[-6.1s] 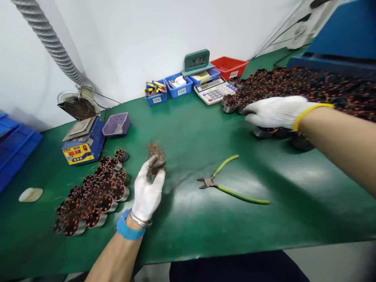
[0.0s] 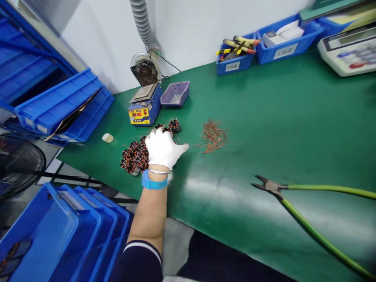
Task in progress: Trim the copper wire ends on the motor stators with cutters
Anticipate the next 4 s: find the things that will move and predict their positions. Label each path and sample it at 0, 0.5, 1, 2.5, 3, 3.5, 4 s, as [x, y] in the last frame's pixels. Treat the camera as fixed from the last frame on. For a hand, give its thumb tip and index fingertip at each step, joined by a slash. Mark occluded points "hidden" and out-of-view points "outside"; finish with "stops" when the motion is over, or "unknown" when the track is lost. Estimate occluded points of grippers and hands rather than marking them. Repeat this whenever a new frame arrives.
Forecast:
green-handled cutters: [274, 188] [333, 182] outside stops
copper-wound motor stator: hidden [193, 142] [249, 187] [244, 179] [243, 182] [256, 182] [243, 177]
left hand: [186, 145]/[172, 140] [197, 144]/[195, 145] [263, 208]/[245, 151] [259, 194]/[243, 149] [253, 186]/[255, 180] [252, 186]/[253, 183] [249, 183]/[245, 160]

